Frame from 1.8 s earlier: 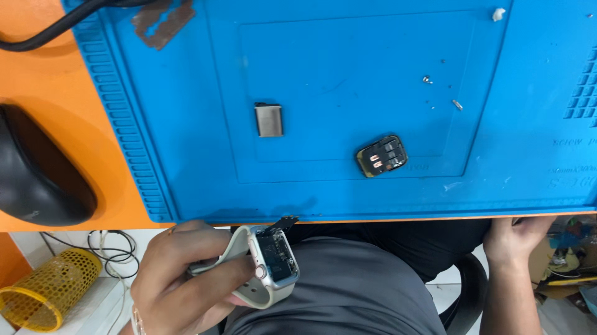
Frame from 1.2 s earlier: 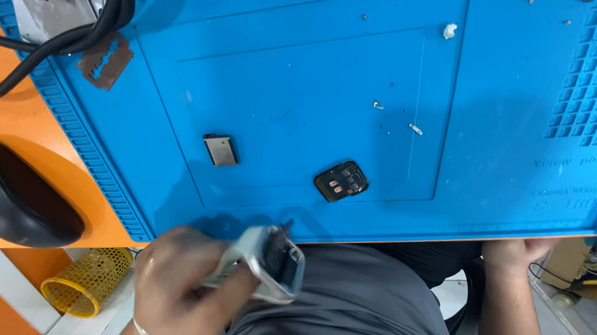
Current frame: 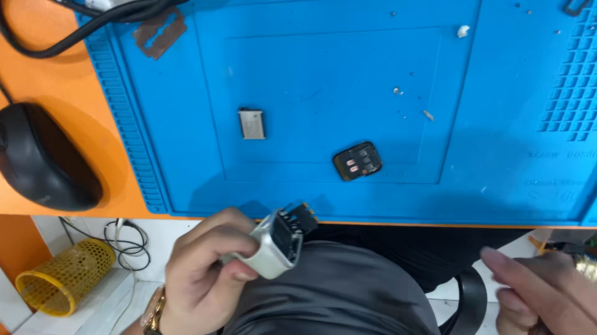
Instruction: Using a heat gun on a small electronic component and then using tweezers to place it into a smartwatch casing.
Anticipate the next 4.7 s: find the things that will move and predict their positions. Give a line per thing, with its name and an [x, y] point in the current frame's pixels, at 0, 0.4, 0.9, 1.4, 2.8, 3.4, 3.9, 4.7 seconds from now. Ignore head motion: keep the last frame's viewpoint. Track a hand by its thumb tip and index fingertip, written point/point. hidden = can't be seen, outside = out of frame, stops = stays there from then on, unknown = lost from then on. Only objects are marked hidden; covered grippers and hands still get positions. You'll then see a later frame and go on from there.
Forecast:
smartwatch casing with pale strap: [274, 245] [278, 248] [286, 254] [277, 252] [281, 265] [283, 264] [291, 264] [288, 264]
black smartwatch display module: [357, 161] [357, 161] [357, 161] [366, 169] [327, 232] [321, 233] [322, 234] [316, 233]
metal tweezers: hidden [458, 223] [421, 203] [413, 210] [418, 248] [413, 245] [411, 247] [405, 247]
left hand: [244, 274]/[257, 260] [250, 272]/[267, 263] [260, 273]/[274, 266] [248, 277]/[259, 265] [243, 287]/[272, 278] [246, 290]/[275, 277] [263, 290]/[278, 279] [263, 292]/[274, 278]
right hand: [511, 281]/[491, 249] [409, 217]/[403, 147] [403, 208]/[374, 139] [397, 209]/[377, 153] [359, 258]/[333, 209] [355, 258]/[329, 210] [357, 256]/[327, 210] [351, 256]/[324, 211]

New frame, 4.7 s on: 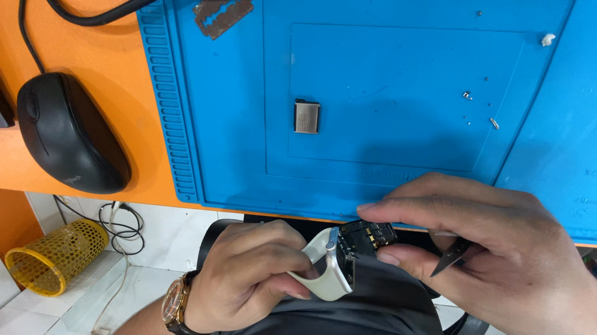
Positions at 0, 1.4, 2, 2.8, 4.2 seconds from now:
smartwatch casing with pale strap: [328, 263] [330, 265] [312, 316] [312, 305] [325, 316]
black smartwatch display module: [368, 234] [367, 235] [413, 253] [388, 239] [382, 198]
metal tweezers: [452, 254] [446, 257] [528, 231] [495, 251] [444, 238]
left hand: [305, 291]/[310, 276] [301, 300]/[309, 278] outside/[284, 331] outside/[288, 322] [313, 300]/[288, 291]
right hand: [389, 259]/[365, 211] [388, 264]/[361, 213] [427, 275]/[409, 202] [407, 264]/[386, 207] [400, 232]/[387, 181]

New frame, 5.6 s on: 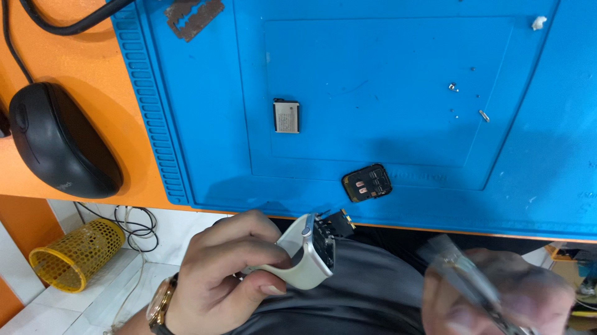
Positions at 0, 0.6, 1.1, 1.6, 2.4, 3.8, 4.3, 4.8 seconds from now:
smartwatch casing with pale strap: [308, 250] [322, 223] [332, 223] [334, 219] [340, 216] [352, 216] stops
metal tweezers: [476, 287] [403, 267] [387, 244] [384, 239] [386, 238] [489, 234] [489, 233] [469, 255]
left hand: [275, 285]/[289, 269] [304, 254]/[305, 247] [318, 251]/[313, 249] [321, 248]/[316, 245] [326, 246]/[322, 243] [346, 245]/[334, 251] [341, 244]/[336, 248] [341, 245]/[336, 243]
right hand: [505, 332]/[499, 317] [375, 284]/[411, 266] [374, 269]/[390, 261] [373, 271]/[385, 258] [377, 269]/[384, 258] [415, 247]/[401, 208] [413, 244]/[399, 211] [379, 256]/[373, 220]

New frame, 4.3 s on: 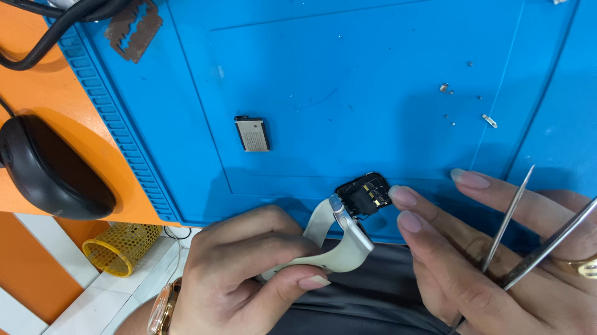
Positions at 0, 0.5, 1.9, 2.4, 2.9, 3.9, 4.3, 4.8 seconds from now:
smartwatch casing with pale strap: [339, 235] [338, 236] [335, 234] [335, 232] [328, 236] [322, 246] [307, 265] [185, 242]
black smartwatch display module: [364, 194] [362, 194] [365, 193] [365, 193] [360, 194] [333, 203] [338, 205] [342, 209]
metal tweezers: [511, 256] [488, 279] [568, 277] [427, 264] [410, 246] [440, 208] [455, 207] outside
left hand: [323, 275]/[324, 273] [323, 277]/[323, 268] [318, 274]/[319, 272] [316, 266]/[318, 268] [307, 268]/[319, 272] [303, 292]/[309, 277] [277, 314]/[290, 297] [179, 306]/[193, 268]
right hand: [419, 262]/[400, 225] [381, 272]/[372, 233] [516, 286]/[481, 264] [412, 299]/[437, 286] [403, 284]/[409, 266] [372, 244]/[349, 203] [372, 224]/[353, 193] [565, 163]/outside

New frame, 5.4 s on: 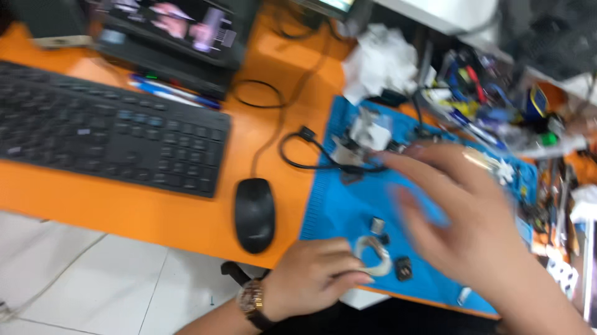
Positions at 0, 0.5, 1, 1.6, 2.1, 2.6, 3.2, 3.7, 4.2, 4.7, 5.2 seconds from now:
smartwatch casing with pale strap: [373, 255] [383, 266] [382, 264] [380, 273] [377, 273] [380, 270] [380, 273] [377, 277] stops
smartphone in a dark case: [173, 20] [187, 21] [226, 27] [261, 35] [235, 47] [247, 61] [258, 89] [346, 61] [345, 59] [332, 54] [329, 54]
left hand: [369, 285]/[366, 284] [368, 288]/[374, 286] [359, 298]/[370, 288] [357, 303]/[364, 298] [353, 305]/[363, 293] [355, 304]/[368, 290] [358, 303]/[366, 293] [360, 296]/[367, 293] [361, 299]/[366, 296] stops
right hand: [403, 194]/[387, 163] [208, 78]/outside [220, 92]/[254, 13] [255, 99]/[295, 14] [240, 106]/[258, 29] [271, 77]/[268, 44] [285, 102]/[276, 100] [353, 107]/[357, 92] [353, 100]/[355, 83] [344, 89]/[340, 75] [303, 103]/[351, 48]

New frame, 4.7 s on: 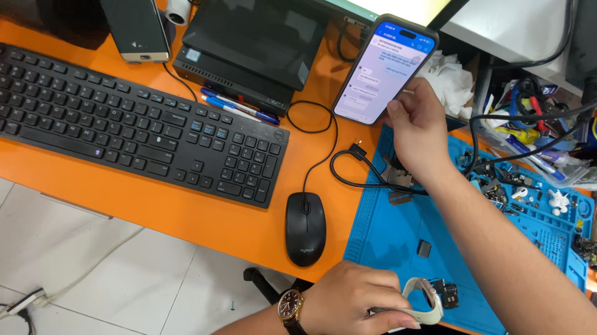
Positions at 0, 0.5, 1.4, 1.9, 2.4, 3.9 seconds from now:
right hand: [394, 106]/[391, 92] [352, 118]/[409, 67] [372, 133]/[354, 106] [375, 138]/[361, 114] [377, 134]/[360, 105] [368, 136]/[365, 111]

